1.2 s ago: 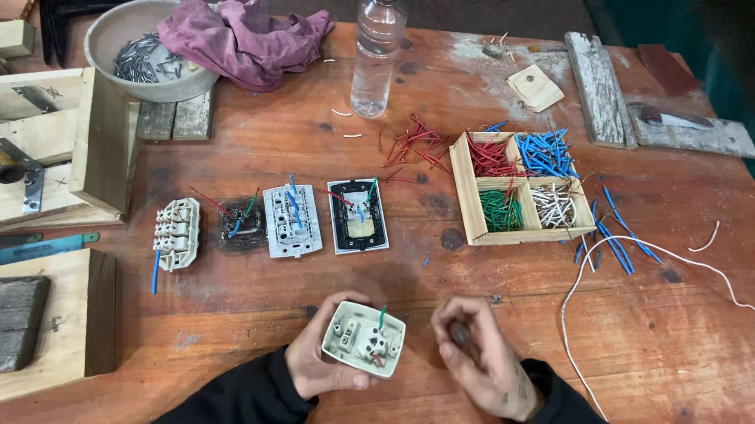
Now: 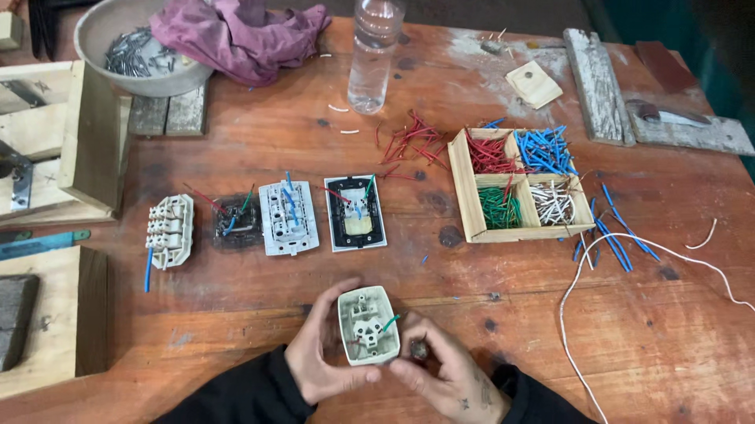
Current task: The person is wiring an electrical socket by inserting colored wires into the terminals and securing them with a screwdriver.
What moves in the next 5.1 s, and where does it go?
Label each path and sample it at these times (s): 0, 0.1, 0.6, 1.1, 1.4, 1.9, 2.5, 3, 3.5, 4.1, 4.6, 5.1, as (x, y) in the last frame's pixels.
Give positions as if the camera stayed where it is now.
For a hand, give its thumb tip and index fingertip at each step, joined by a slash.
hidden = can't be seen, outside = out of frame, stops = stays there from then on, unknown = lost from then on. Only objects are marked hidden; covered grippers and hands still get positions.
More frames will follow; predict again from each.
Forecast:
white socket box with red and green wires: (368, 325) (370, 330) (377, 343) (379, 338) (379, 342) (354, 311) (361, 307) (366, 311) (363, 305) (356, 300) (363, 307) (361, 304)
orange-handled screwdriver: (419, 349) (434, 343) (441, 345) (462, 314) (439, 273) (439, 264) (445, 268) stops
short blue wire: hidden hidden hidden hidden hidden hidden hidden hidden (568, 129) (422, 325) (390, 347) (389, 338)
left hand: (377, 380)/(359, 285) (376, 380)/(365, 290) (377, 393)/(377, 305) (382, 390)/(373, 298) (381, 379)/(371, 301) (364, 362)/(344, 276) (369, 348)/(356, 280) (373, 350)/(361, 280) (367, 346)/(362, 283) (349, 342)/(349, 275) (362, 363)/(353, 275) (365, 363)/(347, 273)
right hand: (396, 361)/(406, 356) (409, 354)/(409, 338) (405, 347)/(400, 338) (441, 329)/(437, 298) (444, 289)/(447, 272) (455, 275)/(460, 261) (571, 165)/(574, 157) (551, 156)/(550, 157) (559, 153)/(557, 154) (419, 325)/(422, 318) (397, 347)/(403, 341) (392, 338)/(402, 340)

